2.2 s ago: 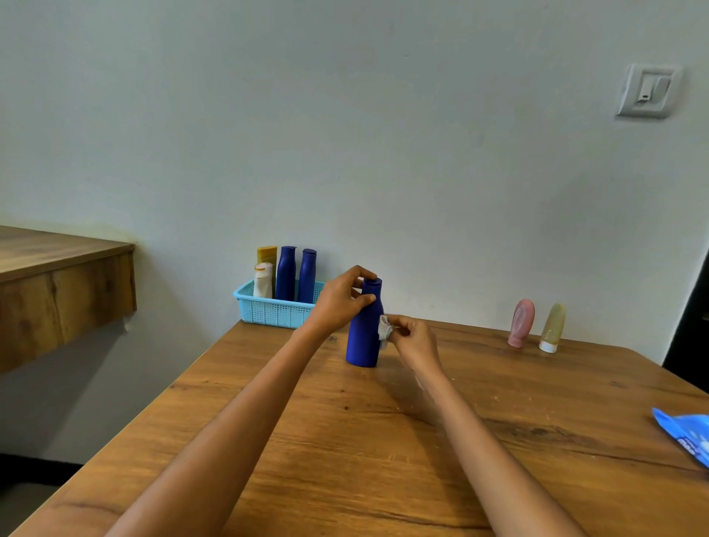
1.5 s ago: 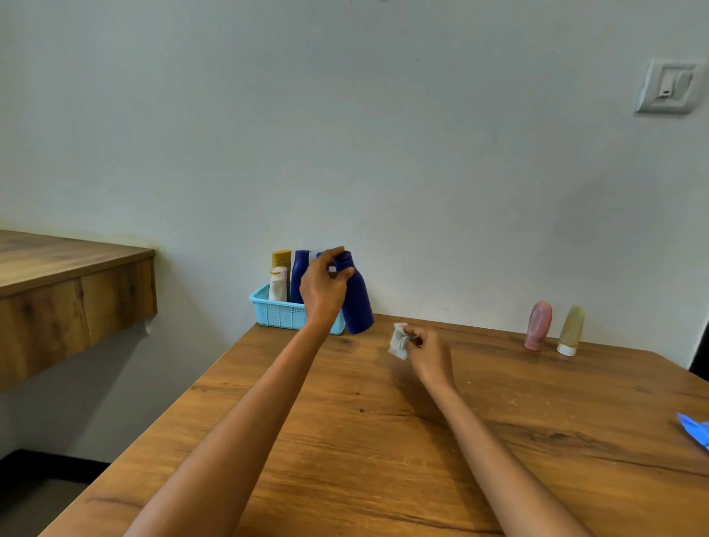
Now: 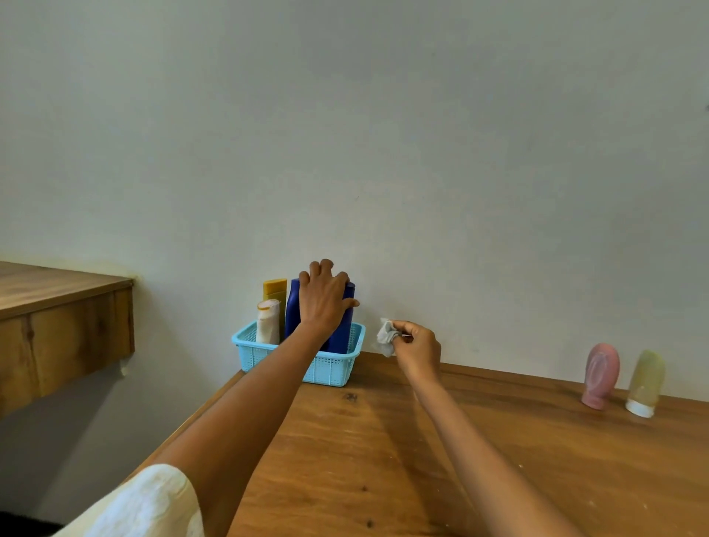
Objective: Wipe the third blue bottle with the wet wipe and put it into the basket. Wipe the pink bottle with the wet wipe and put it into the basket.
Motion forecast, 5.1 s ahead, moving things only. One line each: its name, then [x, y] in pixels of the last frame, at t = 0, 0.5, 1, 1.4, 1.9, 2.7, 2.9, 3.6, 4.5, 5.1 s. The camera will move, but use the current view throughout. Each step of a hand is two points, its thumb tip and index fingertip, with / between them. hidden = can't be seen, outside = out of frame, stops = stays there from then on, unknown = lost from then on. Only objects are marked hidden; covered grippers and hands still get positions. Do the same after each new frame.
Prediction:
dark blue bottle: [341, 326] [340, 318] [338, 311] stops
crumpled white wet wipe: [387, 335] [426, 320] [638, 328] [644, 333] [600, 328] [505, 248] [474, 252] [438, 252] [472, 275] [441, 270]
pink squeeze bottle: [600, 376] [600, 376] [600, 376] [598, 373] [554, 378] [428, 281] [430, 285] [437, 297] [456, 306] [444, 298]
left hand: [356, 294]/[343, 276] [386, 292]/[368, 272] [575, 390]/[543, 376] [604, 396]/[570, 387] [546, 374]/[530, 368] [412, 247]/[401, 231] [416, 245]/[407, 230] [423, 247]/[426, 240] [444, 264]/[442, 254] [422, 254]/[424, 245]
right hand: [393, 333]/[393, 320] [436, 324]/[429, 307] [647, 334]/[634, 315] [651, 331]/[642, 317] [613, 321]/[608, 309] [519, 240]/[494, 235] [484, 242]/[494, 214] [435, 253]/[439, 239] [470, 253]/[470, 252] [446, 269]/[447, 260]

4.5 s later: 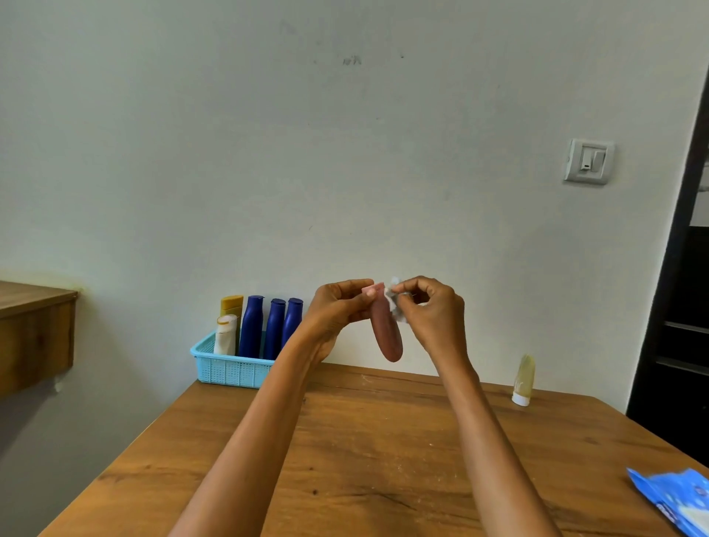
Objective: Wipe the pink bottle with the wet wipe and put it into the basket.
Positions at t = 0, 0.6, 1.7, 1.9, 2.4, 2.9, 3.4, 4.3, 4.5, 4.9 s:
crumpled white wet wipe: [395, 301] [375, 297] [392, 299] [361, 297] [376, 293] [384, 306] [374, 326] [404, 331] [408, 326] [389, 299]
pink squeeze bottle: [384, 323] [377, 318] [367, 312] [369, 315] [358, 310] [372, 314] [354, 297] [380, 307] [383, 308] [378, 324]
left hand: [376, 292]/[376, 284] [362, 284]/[363, 276] [349, 284]/[350, 277] [350, 282]/[350, 274] [339, 283]/[339, 276] [356, 289]/[356, 278] [337, 280]/[327, 268] [373, 298]/[363, 280] [375, 300]/[368, 282] [380, 311]/[371, 290]
right hand: [394, 285]/[395, 284] [378, 296]/[379, 289] [395, 296]/[394, 289] [371, 303]/[365, 286] [381, 297]/[379, 283] [385, 305]/[384, 294] [376, 313]/[380, 308] [405, 321]/[405, 313] [411, 316]/[421, 303] [394, 294]/[399, 280]

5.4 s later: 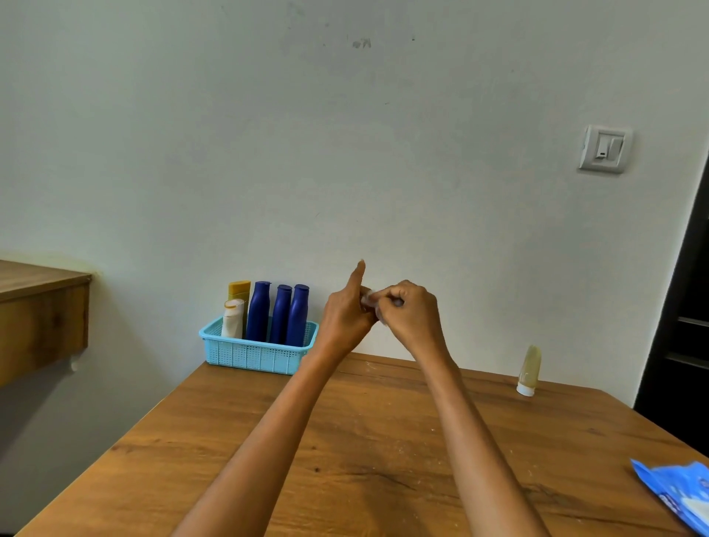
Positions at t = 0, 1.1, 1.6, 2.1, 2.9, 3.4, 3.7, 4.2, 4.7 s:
crumpled white wet wipe: [395, 302] [396, 303] [395, 301] [377, 304] [362, 295] [392, 292] [365, 293] [383, 281] [380, 282]
pink squeeze bottle: [370, 303] [384, 324] [384, 326] [363, 315] [365, 309] [383, 314] [362, 307] [377, 310] [375, 309]
left hand: [379, 302]/[359, 256] [376, 292]/[372, 283] [386, 302]/[386, 292] [368, 291]/[360, 282] [358, 283]/[351, 272] [376, 287]/[377, 277] [359, 281]/[357, 271] [373, 284]/[374, 273] [368, 281]/[362, 262]
right hand: [378, 294]/[371, 298] [400, 294]/[397, 284] [397, 293]/[388, 283] [374, 293]/[376, 282] [368, 291]/[368, 288] [397, 287]/[395, 268] [366, 292]/[364, 281] [380, 283]/[383, 265] [387, 283]/[387, 267]

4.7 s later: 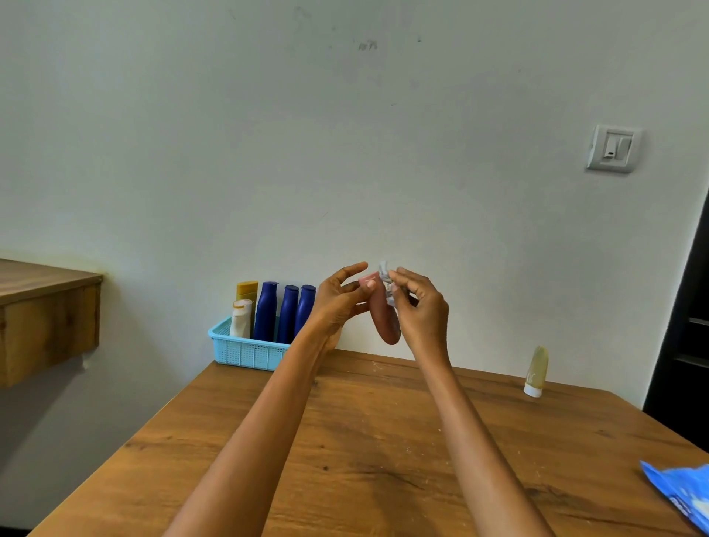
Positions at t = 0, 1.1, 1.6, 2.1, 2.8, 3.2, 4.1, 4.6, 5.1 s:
crumpled white wet wipe: [387, 282] [378, 320] [375, 308] [394, 298] [382, 318] [401, 333] [361, 317] [368, 331] [376, 308]
pink squeeze bottle: [382, 309] [357, 297] [355, 300] [387, 327] [367, 313] [364, 316] [353, 310] [345, 309] [368, 322]
left hand: [376, 281]/[369, 263] [344, 279]/[332, 268] [342, 280]/[334, 272] [377, 301]/[367, 286] [352, 293]/[337, 283] [351, 294]/[340, 285] [346, 296]/[343, 299] [330, 291]/[319, 295] [356, 297]/[355, 296]
right hand: [394, 283]/[394, 267] [389, 316]/[381, 314] [382, 318]/[374, 295] [403, 304]/[397, 280] [391, 319]/[382, 305] [411, 319]/[394, 318] [369, 325]/[356, 316] [383, 330]/[362, 331] [384, 305]/[372, 291]

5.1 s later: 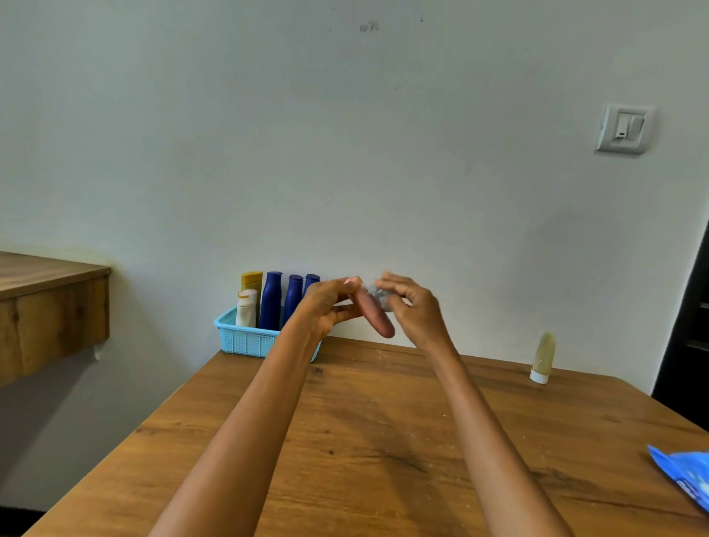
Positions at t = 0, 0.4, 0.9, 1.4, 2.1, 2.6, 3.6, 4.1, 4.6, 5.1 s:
crumpled white wet wipe: [380, 296] [395, 322] [411, 300] [440, 278] [395, 301] [401, 311] [364, 310] [320, 324] [327, 318] [340, 318]
pink squeeze bottle: [372, 309] [354, 295] [384, 285] [410, 288] [373, 267] [382, 268] [335, 283] [304, 286] [313, 296] [304, 301]
left hand: [359, 285]/[358, 283] [336, 278]/[331, 276] [370, 276]/[356, 264] [399, 290]/[387, 286] [384, 283]/[373, 282] [393, 292]/[376, 279] [342, 309]/[334, 294] [303, 309]/[291, 282] [315, 320]/[297, 300] [294, 316]/[275, 293]
right hand: [388, 292]/[376, 278] [399, 308]/[385, 313] [403, 297]/[416, 286] [438, 278]/[446, 266] [394, 289]/[391, 289] [395, 303]/[395, 298] [365, 312]/[353, 297] [299, 304]/[305, 303] [325, 316]/[325, 301] [348, 317]/[341, 303]

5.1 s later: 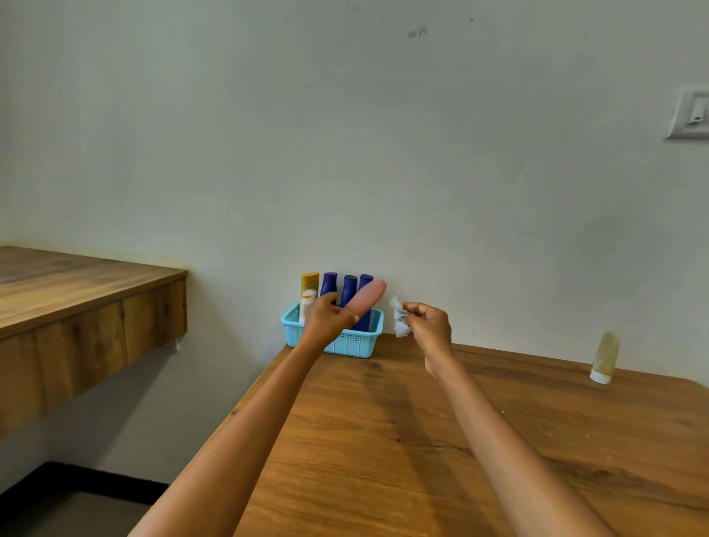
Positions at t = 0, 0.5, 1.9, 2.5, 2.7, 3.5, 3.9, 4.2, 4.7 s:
crumpled white wet wipe: [399, 318] [383, 320] [384, 332] [389, 317] [374, 318] [377, 331] [378, 329] [375, 330] [381, 324]
pink squeeze bottle: [363, 301] [336, 285] [373, 298] [359, 288] [369, 296] [363, 328] [363, 321] [365, 298] [369, 301]
left hand: [355, 316]/[336, 294] [332, 270]/[326, 246] [377, 287]/[366, 247] [349, 273]/[330, 260] [352, 291]/[337, 284] [371, 298]/[368, 289] [376, 304]/[373, 298] [371, 283]/[366, 277] [380, 291]/[366, 279]
right hand: [406, 316]/[399, 303] [387, 321]/[384, 309] [384, 317]/[383, 315] [397, 312]/[393, 306] [378, 305]/[372, 310] [362, 316]/[364, 314] [363, 312]/[365, 305] [376, 307]/[366, 313] [382, 333]/[380, 321]

